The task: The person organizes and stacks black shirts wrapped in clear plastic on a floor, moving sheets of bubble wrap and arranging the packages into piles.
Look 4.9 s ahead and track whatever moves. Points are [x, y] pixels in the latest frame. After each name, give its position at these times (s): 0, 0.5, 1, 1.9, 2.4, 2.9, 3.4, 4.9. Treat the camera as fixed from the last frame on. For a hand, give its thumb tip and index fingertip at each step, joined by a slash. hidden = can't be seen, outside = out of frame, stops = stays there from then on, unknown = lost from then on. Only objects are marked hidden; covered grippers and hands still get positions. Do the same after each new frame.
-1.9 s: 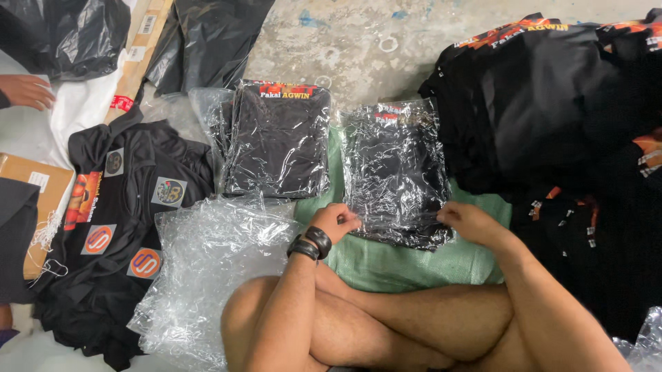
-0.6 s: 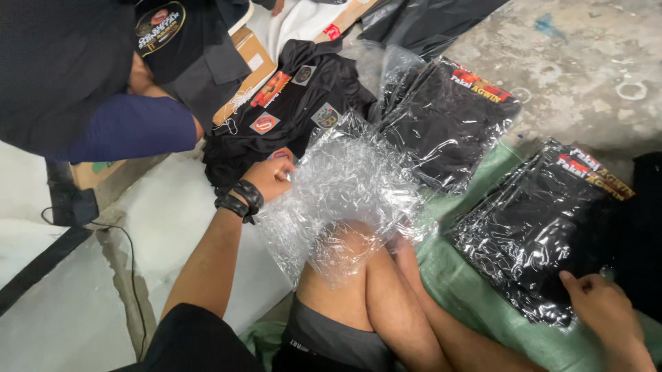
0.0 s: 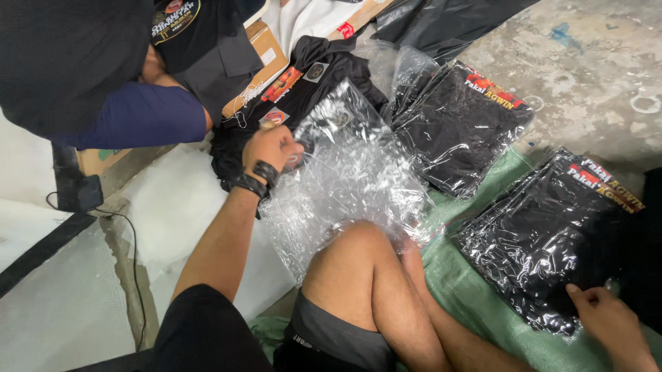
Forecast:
clear plastic bag: [346, 153] [327, 142] [349, 187] hidden hidden hidden hidden hidden
stack of clear plastic bags: [339, 207] [339, 207] [346, 203] [354, 200] [346, 204] [188, 187] [202, 230] [271, 197]
black printed shirt: [546, 248] [546, 248] [546, 248] [546, 248] [546, 248] [546, 248] [546, 248] [563, 243]
clear plastic bag: [546, 248] [546, 248] [546, 248] [546, 248] [546, 248] [546, 248] [546, 248] [563, 245]
left hand: [304, 151]/[293, 151] [288, 141]/[280, 136] [311, 176]/[298, 157] [330, 197]/[301, 184] [313, 208]/[301, 205] [168, 211]/[157, 232] [172, 216]/[123, 225] [588, 267]/[616, 248]
right hand: [571, 284]/[581, 304] [569, 284]/[581, 305] [567, 286]/[580, 305] [563, 284]/[574, 303] [546, 262]/[553, 276] [430, 219]/[432, 215] [575, 297]/[587, 302] [527, 310]/[528, 314]

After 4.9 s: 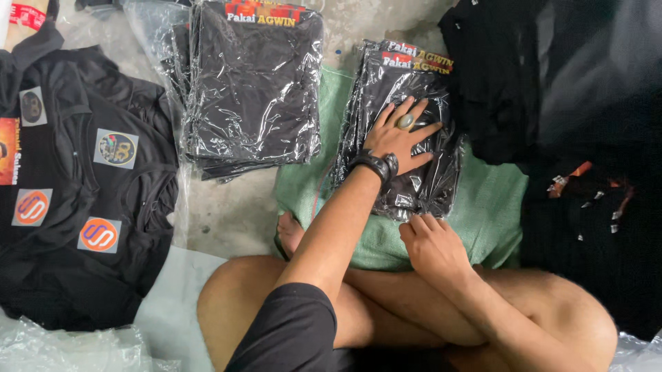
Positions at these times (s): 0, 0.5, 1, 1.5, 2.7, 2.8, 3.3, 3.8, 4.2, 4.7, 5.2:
black printed shirt: [405, 139] [405, 143] [407, 143] [404, 141] outside outside [637, 19] stops
clear plastic bag: [405, 143] [405, 145] [407, 145] [404, 144] [406, 172] [399, 182] [396, 147] [398, 147] [368, 158] [120, 327] [130, 339]
left hand: [432, 155]/[441, 124] [432, 154]/[437, 123] [433, 151]/[438, 122] [435, 140]/[437, 118] [369, 187]/[370, 150] [358, 221]/[363, 188] [349, 226]/[341, 225] [355, 186]/[330, 168] [295, 192]/[293, 186] outside [36, 312]/[14, 293]
right hand: [410, 234]/[412, 237] [406, 256]/[416, 231] [339, 285]/[345, 280] [396, 211]/[396, 180] outside outside [427, 254]/[427, 233] [429, 207]/[459, 191] [433, 190]/[454, 186] [418, 188]/[434, 174] [412, 210]/[417, 193]

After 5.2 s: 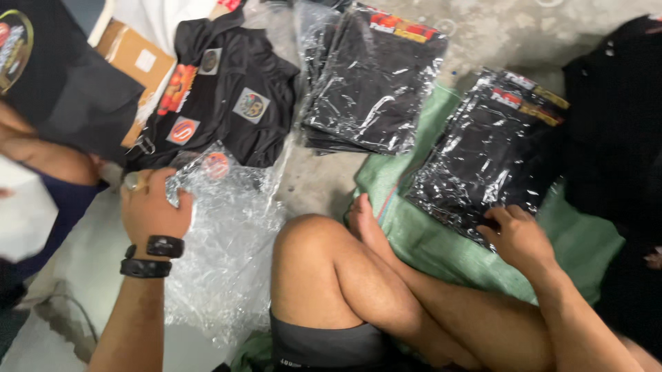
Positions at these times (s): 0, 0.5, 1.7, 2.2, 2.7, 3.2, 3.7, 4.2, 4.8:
clear plastic bag: [217, 248] [200, 230] hidden hidden hidden hidden hidden hidden hidden
black printed shirt: [486, 165] [489, 153] [488, 157] [490, 154] [494, 156] [484, 176] [430, 323] outside outside
clear plastic bag: [486, 165] [489, 153] [488, 157] [490, 155] [494, 156] [483, 173] [465, 229] [460, 216] [472, 182]
left hand: [179, 195]/[173, 176] [432, 198]/[438, 192] [419, 183]/[427, 189] [439, 215]/[431, 206] [452, 179]/[444, 180] [452, 171]/[463, 145] [437, 188]/[452, 160] [453, 189]/[445, 185] [461, 193]/[461, 169]
right hand: [481, 228]/[490, 214] [482, 223]/[493, 208] [479, 236]/[482, 235] [481, 227]/[493, 231] [457, 224]/[469, 192] [465, 241]/[456, 233] [486, 346]/[479, 348] outside [478, 264]/[486, 232]

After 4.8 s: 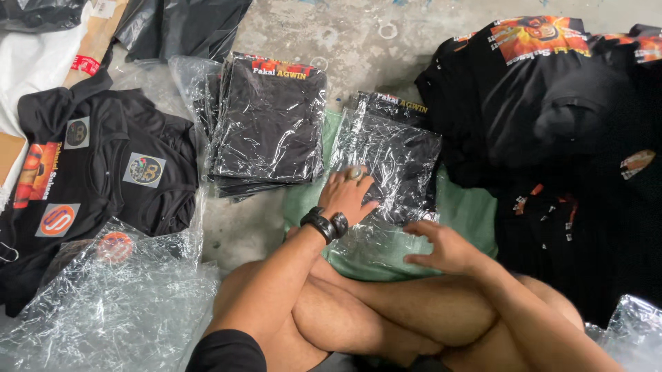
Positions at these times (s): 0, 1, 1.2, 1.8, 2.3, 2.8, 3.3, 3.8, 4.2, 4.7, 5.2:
clear plastic bag: [383, 191] [389, 161] [388, 162] [387, 165] [377, 158] hidden hidden hidden hidden hidden hidden
black printed shirt: [271, 119] [271, 119] [271, 119] [271, 119] [274, 117] [393, 150] [385, 154] [379, 154] [378, 154] [380, 154] [391, 153]
clear plastic bag: [271, 119] [271, 119] [271, 119] [271, 119] [274, 117] [393, 150] [386, 154] [380, 154] [378, 154] [380, 154] [390, 154]
left hand: [376, 203]/[370, 182] [357, 236]/[353, 222] [357, 210]/[350, 213] [352, 195]/[343, 179] [295, 156]/[297, 148] [378, 215]/[385, 183] [362, 205]/[362, 194] [355, 197]/[357, 198] [346, 205]/[344, 205] [346, 202]/[344, 198] [359, 214]/[357, 212]
right hand: [407, 261]/[405, 230] [433, 220]/[430, 214] [434, 209]/[434, 215] [425, 199]/[443, 197] [397, 216]/[400, 199] [399, 216]/[402, 197] [411, 213]/[411, 199] [414, 208]/[415, 211] [413, 213]/[415, 213] [412, 207]/[413, 206] [412, 216]/[413, 211]

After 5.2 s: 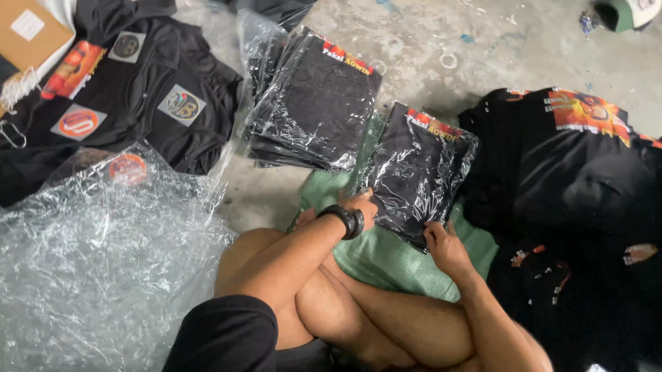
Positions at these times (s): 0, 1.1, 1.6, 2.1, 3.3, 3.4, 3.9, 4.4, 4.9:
black printed shirt: [419, 174] [419, 166] [391, 281] [624, 146] [595, 164] stops
clear plastic bag: [419, 174] [408, 162] [404, 198] [409, 207] [453, 184] [451, 185] [440, 185] [433, 185] [444, 195]
black printed shirt: [316, 103] [316, 103] [316, 103] [316, 103] [316, 103] [316, 103] [316, 103] [328, 101] [397, 127]
clear plastic bag: [316, 103] [316, 103] [316, 103] [316, 103] [316, 103] [316, 103] [316, 103] [328, 101] [397, 127]
left hand: [375, 219]/[372, 217] [414, 220]/[420, 209] [391, 205]/[393, 175] [399, 198]/[397, 198] [393, 227]/[381, 212] [382, 229]/[374, 217] [373, 216]/[378, 208] [354, 176]/[353, 159] [424, 174]/[423, 168]
right hand: [424, 237]/[426, 232] [399, 217]/[404, 206] [418, 306]/[396, 295] outside [434, 248]/[437, 245] [437, 243]/[439, 244] [433, 241]/[446, 241] [434, 240]/[455, 239] [428, 236]/[442, 235]

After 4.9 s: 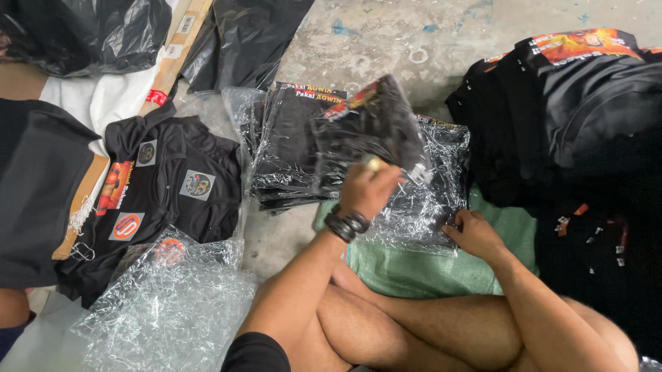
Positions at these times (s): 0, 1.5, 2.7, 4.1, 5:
black printed shirt: [370, 139] [411, 186] [415, 189] [458, 316] [583, 97]
clear plastic bag: [370, 139] [409, 186] [412, 188] [414, 222] [409, 216]
left hand: [399, 178]/[395, 172] [371, 235]/[372, 231] [389, 259]/[383, 231] [392, 210]/[383, 173] [401, 255]/[397, 245]
right hand: [443, 232]/[458, 226] [438, 239]/[441, 236] [420, 258]/[419, 255] [508, 278]/[476, 270] [432, 293]/[432, 265]

